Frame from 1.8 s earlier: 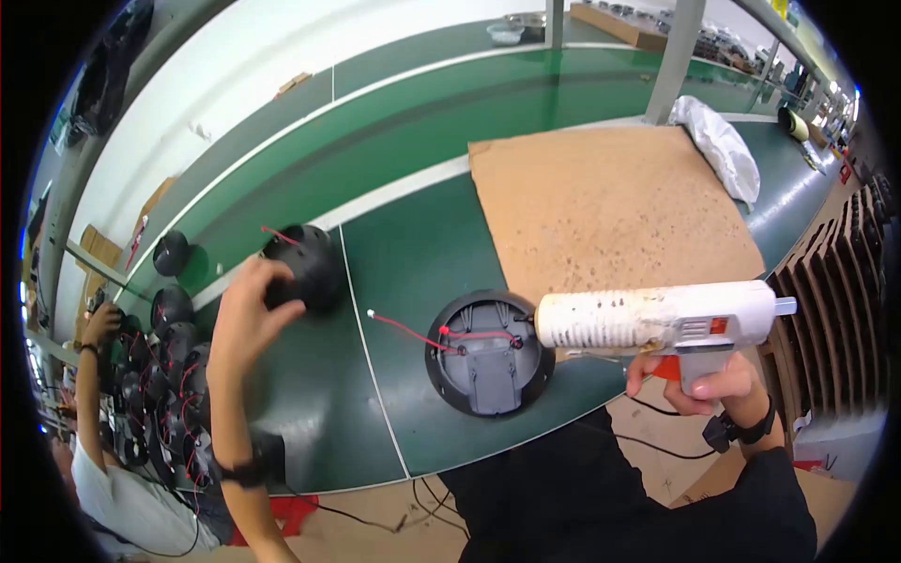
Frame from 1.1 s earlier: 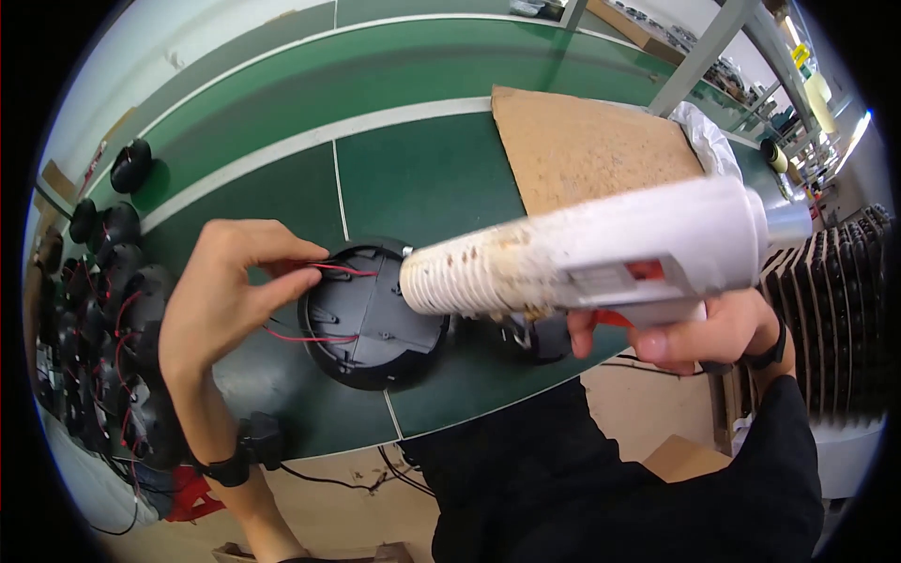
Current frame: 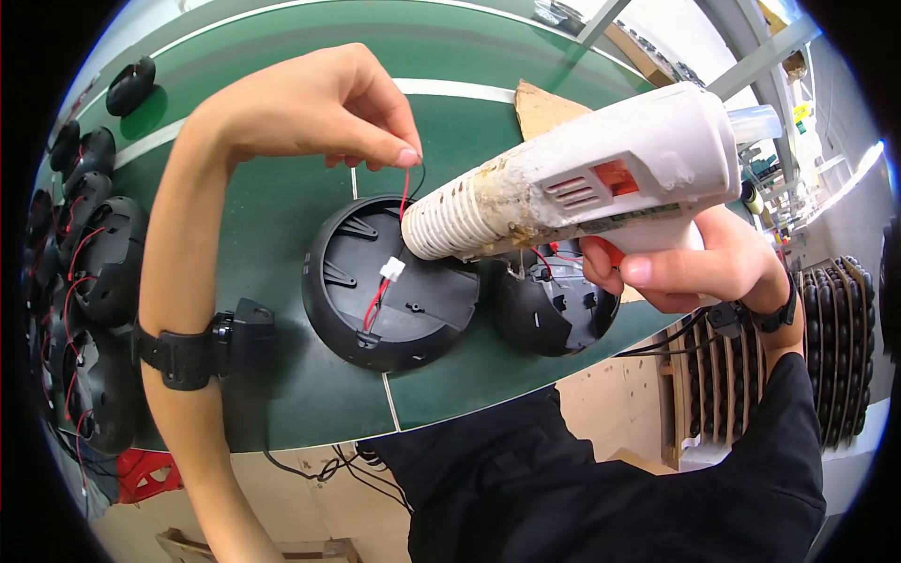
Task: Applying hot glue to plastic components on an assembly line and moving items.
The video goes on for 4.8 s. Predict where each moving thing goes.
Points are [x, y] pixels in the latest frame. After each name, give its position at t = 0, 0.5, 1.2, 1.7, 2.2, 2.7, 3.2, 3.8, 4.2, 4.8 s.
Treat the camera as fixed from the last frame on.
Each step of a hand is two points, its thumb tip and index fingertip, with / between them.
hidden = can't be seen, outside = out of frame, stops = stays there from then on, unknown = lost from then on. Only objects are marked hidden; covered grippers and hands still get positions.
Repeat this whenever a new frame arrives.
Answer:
white hot glue gun: [591, 183] [581, 169] [580, 166] [618, 205] [582, 234] [593, 229] [597, 198] [637, 203] [633, 205] [630, 204]
black round plastic housing with red wires: [553, 298] [553, 298] [553, 298] [553, 298] [553, 298] [553, 298] [553, 298] [553, 298] [553, 298] [526, 277]
black round plastic housing with red wires: [393, 284] [393, 284] [393, 284] [393, 284] [393, 284] [393, 284] [393, 284] [393, 284] [387, 293] [321, 552]
left hand: [410, 165]/[395, 165] [328, 249]/[357, 233] [314, 195]/[342, 149] [357, 183]/[340, 173] [373, 173]/[347, 167] [300, 276]/[289, 244] [306, 261]/[300, 235] [246, 355]/[167, 116] [414, 365]/[242, 250] [385, 550]/[227, 535]
right hand: [624, 275]/[601, 260] [622, 252]/[615, 262] [634, 245]/[610, 263] [670, 291]/[606, 253] [626, 330]/[575, 290] [635, 322]/[588, 287] [654, 322]/[581, 228] [660, 241]/[658, 209] [614, 272]/[633, 222] [524, 324]/[574, 197]

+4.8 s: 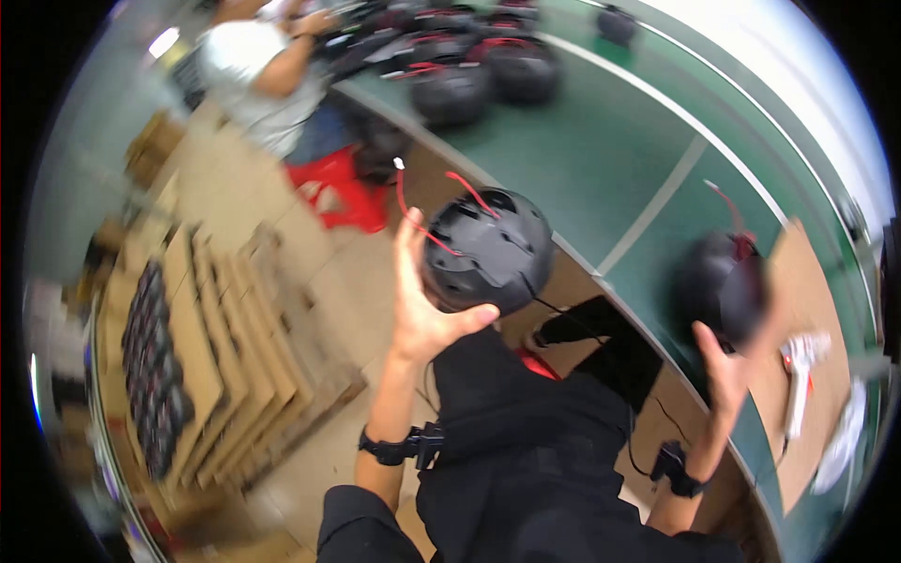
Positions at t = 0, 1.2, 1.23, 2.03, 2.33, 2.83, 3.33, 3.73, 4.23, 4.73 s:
black round plastic housing with red wires: [722, 289] [202, 267] [198, 263] [166, 243] [164, 249] [166, 248] [166, 248] hidden hidden hidden
black round plastic housing with red wires: [486, 252] [192, 373] [189, 370] [166, 265] [168, 271] [167, 267] [167, 267] hidden hidden hidden
left hand: [497, 314]/[416, 209] [214, 374]/[214, 398] [210, 368]/[212, 394] [190, 269]/[168, 293] [191, 276]/[173, 302] [239, 331]/[238, 331] [288, 427]/[298, 419] [271, 333]/[279, 332] [449, 235]/[464, 234] [507, 215]/[585, 168]
right hand: [696, 324]/[774, 284] [214, 252]/[243, 244] [209, 249]/[237, 243] [182, 257]/[172, 232] [186, 253]/[169, 239] [249, 252]/[253, 255] [375, 245]/[384, 250] [491, 401]/[492, 408] [558, 324]/[546, 331] [559, 410]/[547, 410]

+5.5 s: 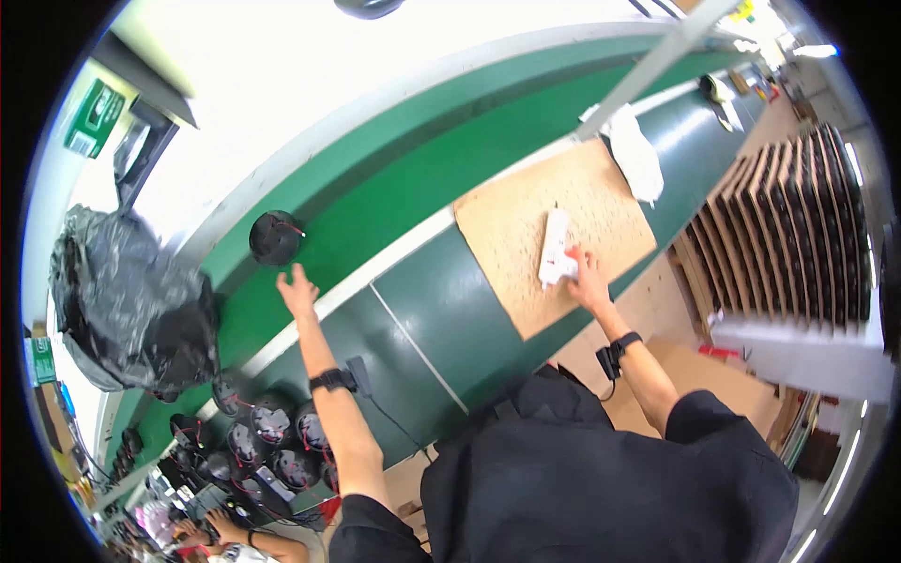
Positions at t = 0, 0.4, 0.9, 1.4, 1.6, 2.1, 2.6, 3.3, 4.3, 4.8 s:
white hot glue gun: [558, 251] [558, 246] [538, 284] [506, 366] [496, 370] [485, 382] [476, 387] [474, 382] [491, 392] [482, 394]
black round plastic housing with red wires: [276, 238] [298, 268] [427, 354] [441, 357] stops
left hand: [304, 265]/[289, 276] [292, 286]/[274, 287] [429, 401]/[421, 393] [427, 369]/[425, 353] [428, 373]/[427, 363] [436, 377]/[431, 374] [428, 335]/[428, 336] [422, 381]/[421, 377] [442, 366]/[436, 362] [442, 366]/[434, 367]
right hand: [571, 285]/[575, 249] [572, 281]/[568, 256] [549, 308]/[541, 293] [531, 372]/[522, 362] [524, 378]/[514, 365] [507, 389]/[506, 371] [494, 395]/[497, 379] [498, 386]/[503, 372] [528, 387]/[525, 369] [524, 389]/[524, 371]

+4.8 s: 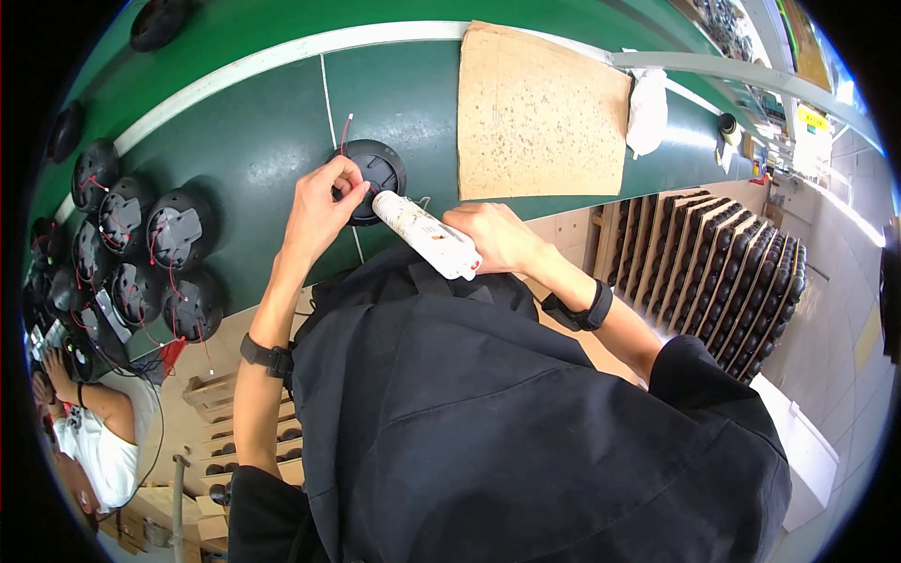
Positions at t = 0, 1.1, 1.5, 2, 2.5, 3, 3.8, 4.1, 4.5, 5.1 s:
white hot glue gun: [428, 236] [440, 211] [466, 167] [577, 165] [563, 192] [460, 220] [400, 252] [390, 251] [396, 247] [394, 242]
black round plastic housing with red wires: [367, 180] [367, 180] [362, 182] [443, 129] stops
black round plastic housing with red wires: [159, 21] [159, 21] [159, 21] [159, 21] [216, 4] [373, 185] [355, 200] stops
left hand: [363, 187]/[352, 183] [345, 242]/[342, 236] [350, 234]/[323, 179] [313, 102]/[301, 70] [213, 56]/[207, 40] [346, 187]/[333, 174] [336, 211]/[334, 216] [326, 215]/[323, 216] [330, 220]/[325, 215] [341, 240]/[339, 232]
right hand: [452, 256]/[462, 235] [463, 235]/[457, 220] [485, 207]/[473, 192] [564, 211]/[552, 181] [557, 237]/[550, 189] [493, 258]/[470, 222] [445, 263]/[423, 241] [437, 260]/[415, 240] [447, 261]/[423, 237] [442, 257]/[423, 235]

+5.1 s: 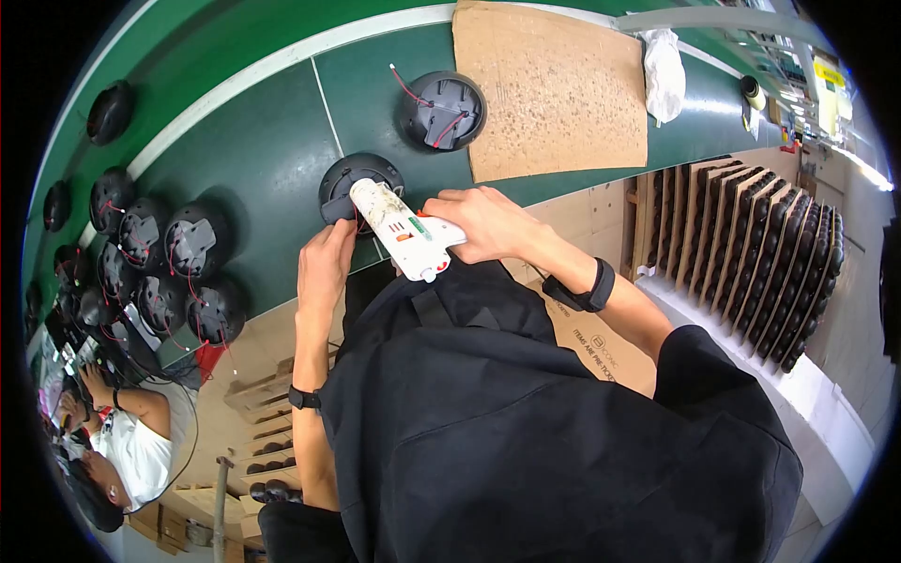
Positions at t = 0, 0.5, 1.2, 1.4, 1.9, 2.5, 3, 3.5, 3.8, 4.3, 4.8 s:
white hot glue gun: [404, 231] [432, 241] [428, 251] [424, 250] [433, 249] [444, 235] [427, 253] [442, 247] [432, 214] [548, 167] [538, 70]
left hand: [353, 234]/[350, 226] [356, 225]/[349, 216] [368, 187]/[368, 187] [366, 189]/[367, 187] [344, 234]/[345, 226] [349, 214]/[348, 210] [360, 192]/[359, 187] [345, 227]/[343, 221] [343, 229]/[340, 228] [351, 256]/[308, 192] [373, 240]/[307, 181]
right hand: [456, 242]/[434, 221] [486, 259]/[453, 233] [478, 261]/[451, 241] [475, 257]/[450, 240] [482, 257]/[465, 240] [493, 254]/[460, 233] [478, 262]/[452, 242] [491, 261]/[456, 239] [477, 246]/[447, 225] [558, 209]/[550, 180] [485, 128]/[495, 77]

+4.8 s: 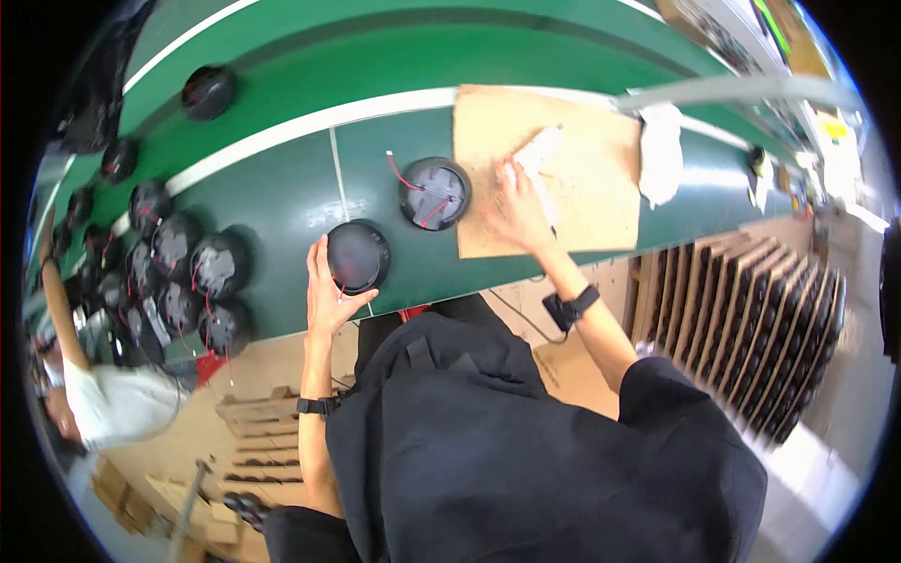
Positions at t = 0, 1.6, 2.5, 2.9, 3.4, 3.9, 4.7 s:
white hot glue gun: [536, 159] hidden hidden hidden [546, 174] stops
black round plastic housing with red wires: [434, 193] [257, 484] [261, 492] [261, 492] [261, 492] [261, 492] hidden
black round plastic housing with red wires: [356, 256] [320, 493] [285, 496] [285, 496] [285, 496] [285, 496] hidden
left hand: [372, 292]/[324, 230] [318, 473]/[336, 491] [331, 558]/[330, 553] outside outside outside [84, 416]/[82, 374]
right hand: [486, 207]/[500, 161] [266, 478]/[242, 485] [246, 464]/[237, 463] [237, 452]/[226, 451] [266, 421]/[239, 405] [316, 360]/[295, 335] [399, 332]/[394, 302]

